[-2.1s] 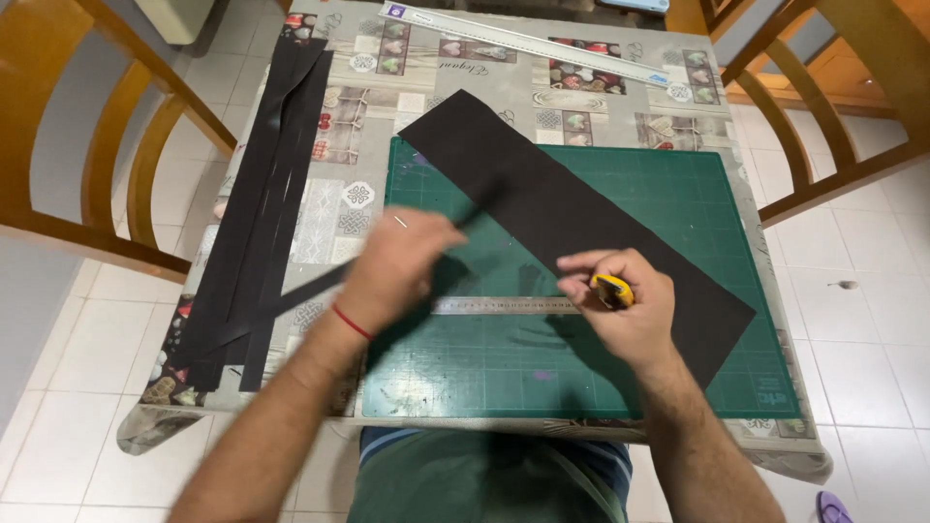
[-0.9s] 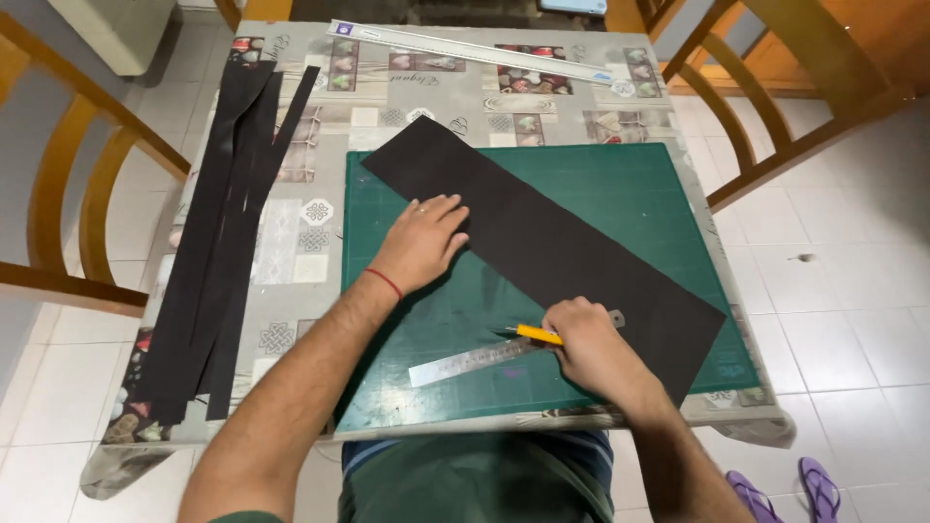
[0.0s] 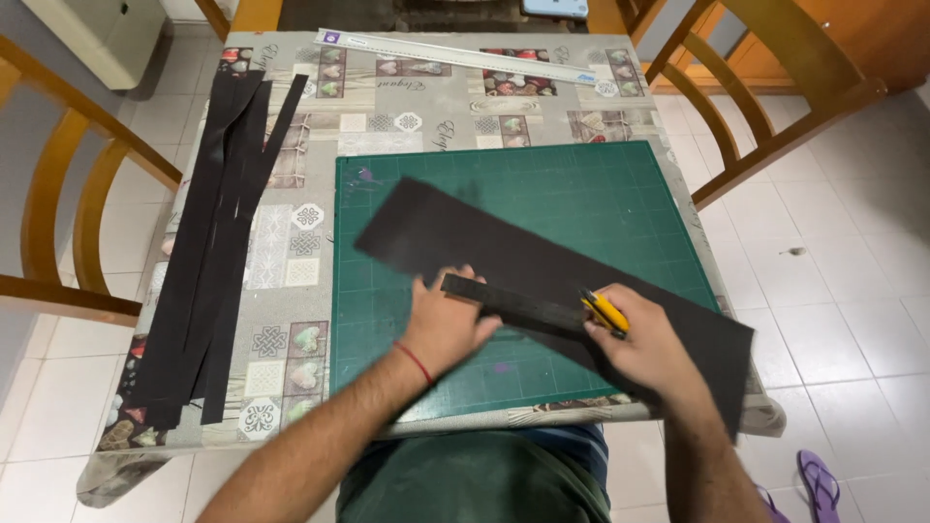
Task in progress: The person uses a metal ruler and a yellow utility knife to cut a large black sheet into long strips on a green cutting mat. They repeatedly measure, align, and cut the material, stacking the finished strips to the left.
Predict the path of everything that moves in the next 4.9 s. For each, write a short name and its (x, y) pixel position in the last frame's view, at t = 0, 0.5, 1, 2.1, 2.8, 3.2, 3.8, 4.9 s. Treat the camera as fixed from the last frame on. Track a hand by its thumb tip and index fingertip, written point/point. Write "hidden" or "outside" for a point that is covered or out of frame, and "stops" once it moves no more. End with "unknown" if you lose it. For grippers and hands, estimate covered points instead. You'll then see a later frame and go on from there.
large black sheet: (552, 291) (570, 321) (582, 319) stops
metal ruler: (541, 314) (540, 320) (552, 323) (481, 333) (468, 326) (463, 333) (456, 336) (497, 303)
yellow utility knife: (606, 312) (553, 315) (563, 321) (546, 325) (549, 336) (536, 352) (520, 363) (545, 333)
left hand: (497, 322)/(481, 285) (518, 354)/(510, 328) (446, 328)/(435, 301) (406, 315)/(393, 289) (391, 307)/(373, 289) (387, 304)/(370, 289) (382, 303)/(364, 282) (421, 332)/(429, 309)
right hand: (588, 328)/(592, 318) (545, 344)/(558, 329) (553, 348)/(570, 331) (518, 340)/(534, 333) (534, 338)/(533, 326) (529, 362)/(521, 333) (514, 372)/(505, 342) (532, 343)/(535, 316)

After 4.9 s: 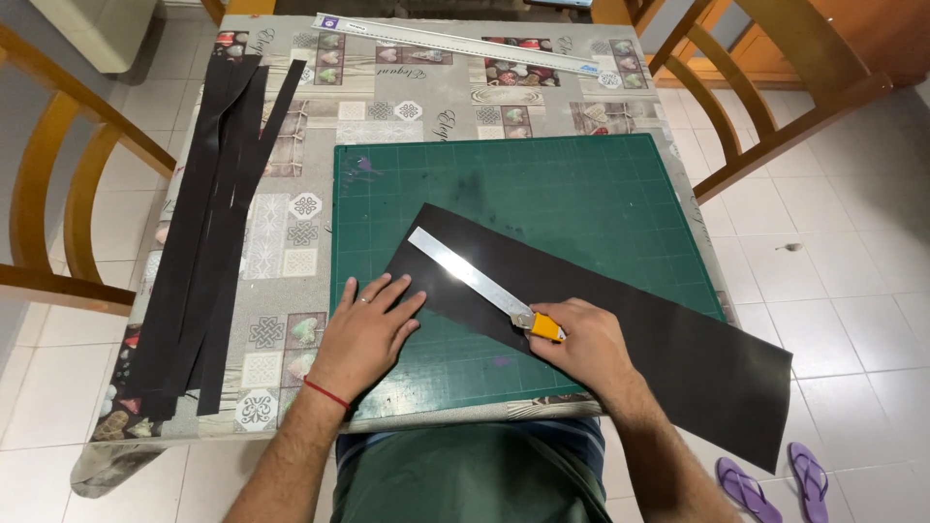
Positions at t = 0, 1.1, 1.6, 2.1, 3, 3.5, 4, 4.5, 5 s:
metal ruler: (494, 295) (455, 316) (461, 316) (461, 317) (464, 317) stops
yellow utility knife: (542, 325) (517, 333) (514, 332) (514, 331) (514, 331) (513, 329) (517, 332) (560, 348) (559, 352)
left hand: (417, 323)/(425, 300) (390, 300)/(371, 270) (390, 295)/(372, 280) (390, 296)/(373, 283) (375, 287)/(391, 282) stops
right hand: (529, 335)/(532, 309) (500, 346)/(495, 322) (498, 344)/(510, 334) (498, 344)/(513, 336) (503, 346)/(514, 336) (501, 344)/(516, 335) (505, 344)/(510, 330) (547, 363)/(551, 344) (546, 365)/(552, 345)

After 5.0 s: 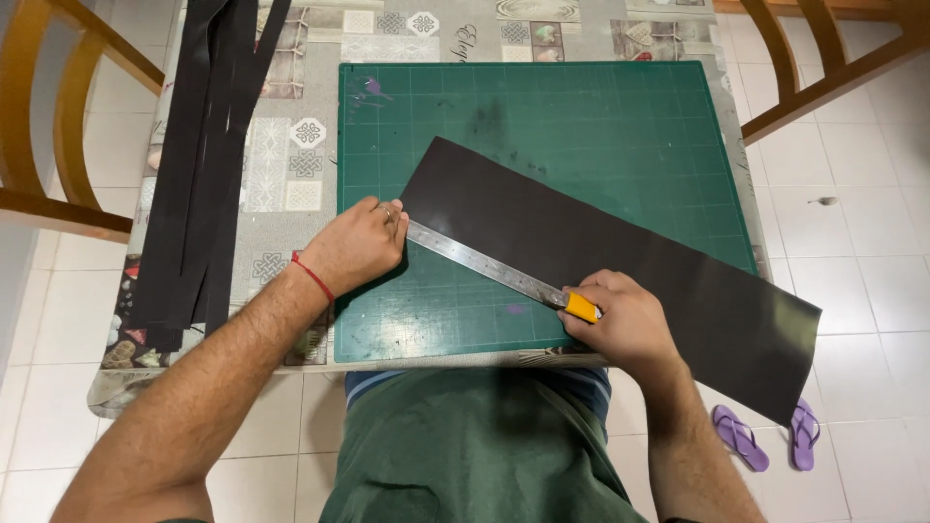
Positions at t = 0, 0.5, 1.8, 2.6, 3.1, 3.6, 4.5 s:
large black sheet: (602, 261) (602, 261) (553, 255) (531, 237) stops
metal ruler: (487, 266) (488, 266) (459, 235) (451, 222) stops
yellow utility knife: (578, 305) (563, 316) (530, 281) (537, 230) (535, 227) (535, 234) (414, 148)
left hand: (392, 225)/(397, 222) (398, 225)/(399, 227) (461, 230)/(378, 161) (474, 239)/(404, 175) (472, 239)/(401, 175) (473, 239)/(402, 177) (478, 259)/(396, 173)
right hand: (563, 318)/(571, 298) (558, 321)/(569, 309) (525, 298)/(514, 278) (543, 238)/(522, 202) (537, 244)/(525, 196) (535, 249)/(525, 200) (423, 169)/(412, 132)

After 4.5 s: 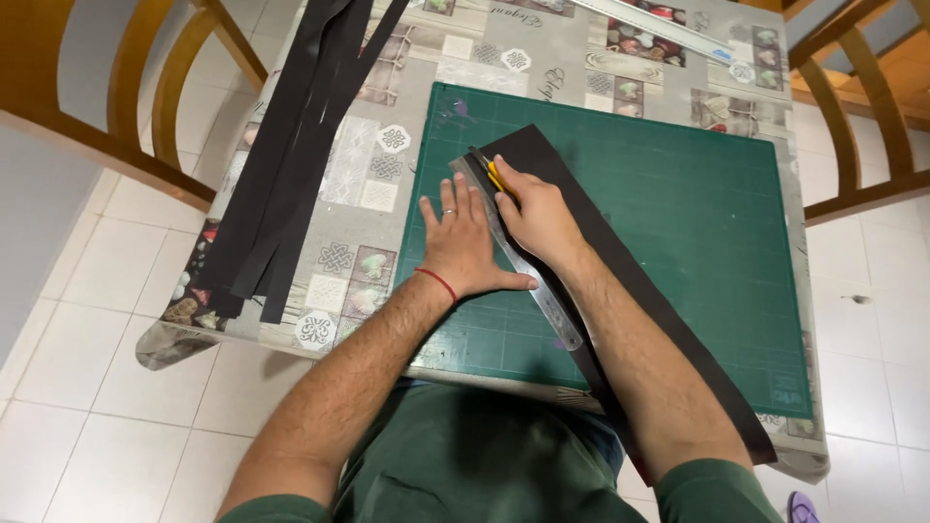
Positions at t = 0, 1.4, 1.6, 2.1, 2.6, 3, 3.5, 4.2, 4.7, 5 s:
yellow utility knife: (494, 174) (488, 186) (497, 199) (529, 252) (566, 309) (595, 352) (602, 371) (539, 216) (490, 174) (488, 174)
right hand: (498, 195)/(496, 159) (496, 200)/(488, 172) (506, 212)/(497, 187) (538, 269)/(526, 245) (578, 333)/(566, 296) (609, 382)/(595, 348) (627, 410)/(607, 360) (550, 243)/(538, 201) (498, 194)/(492, 163) (496, 192)/(488, 163)

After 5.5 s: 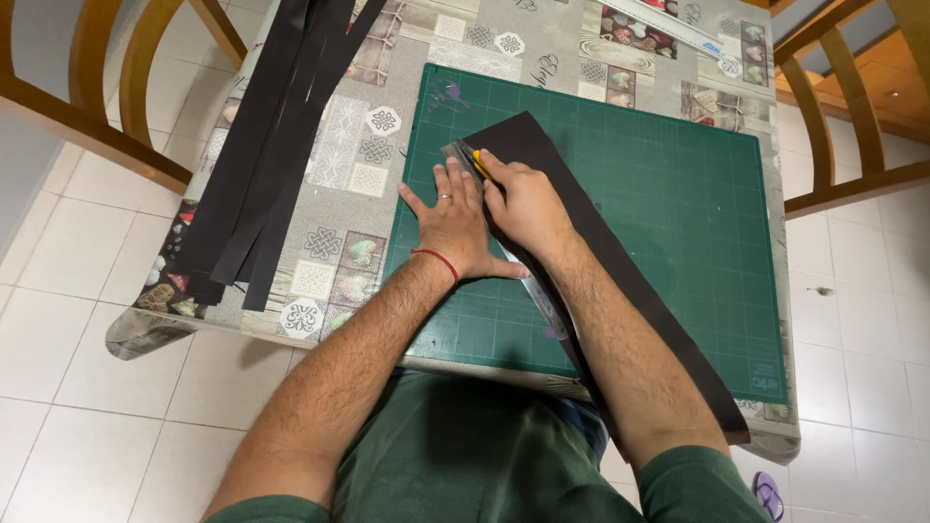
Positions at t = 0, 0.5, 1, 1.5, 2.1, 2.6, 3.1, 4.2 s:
large black sheet: (599, 261) (599, 261) (599, 261) (599, 261) (599, 261) (599, 261) (599, 261) (573, 232)
yellow utility knife: (481, 163) (487, 178) (525, 240) (573, 312) (596, 354) (598, 356) (646, 314) (578, 221)
left hand: (528, 277)/(467, 180) (528, 282)/(465, 179) (529, 278)/(466, 179) (527, 278)/(464, 179) (529, 281)/(463, 175) (528, 281)/(463, 176) (541, 295)/(546, 274) (580, 318)/(557, 316)
right hand: (487, 184)/(482, 155) (498, 195)/(488, 167) (540, 261)/(526, 236) (586, 342)/(575, 306) (622, 395)/(604, 348) (624, 398)/(605, 351) (620, 327)/(632, 320) (556, 254)/(579, 227)

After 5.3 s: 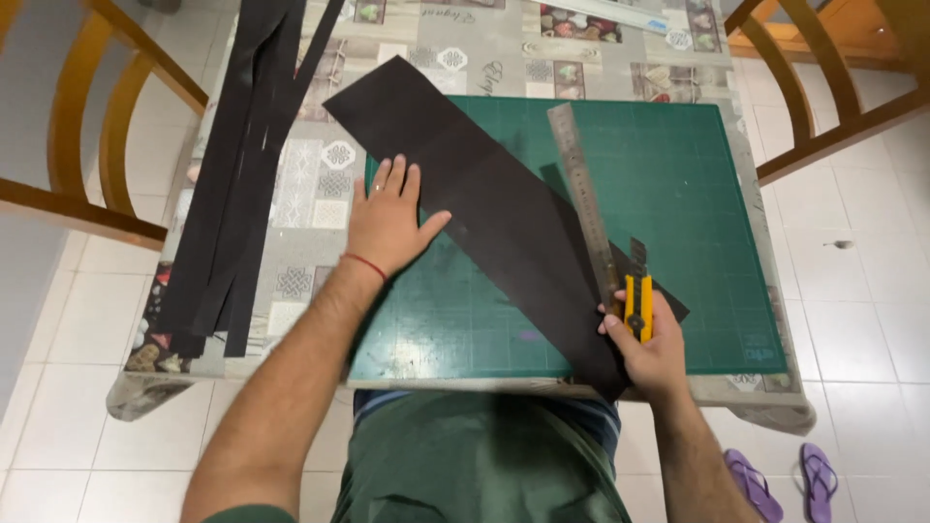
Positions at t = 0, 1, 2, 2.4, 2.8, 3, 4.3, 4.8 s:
large black sheet: (497, 218) (494, 215) (491, 198) stops
metal ruler: (589, 218) (570, 216) (538, 202) (521, 254) (513, 265) (514, 269) (523, 278) (522, 279)
yellow utility knife: (638, 298) (618, 288) (590, 269) (588, 327) (568, 324) (564, 329) (623, 355) (605, 370)
left hand: (447, 214)/(412, 170) (455, 193)/(391, 143) (442, 187)/(449, 162) (446, 204)/(461, 174) (428, 195)/(454, 181) (453, 214)/(459, 184) (453, 220)/(453, 210) (453, 218)/(454, 211)
right hand: (609, 315)/(620, 293) (598, 306)/(604, 286) (576, 294)/(587, 273) (587, 338)/(586, 334) (574, 344)/(575, 325) (569, 347)/(569, 324) (585, 367)/(611, 361) (582, 371)/(605, 370)

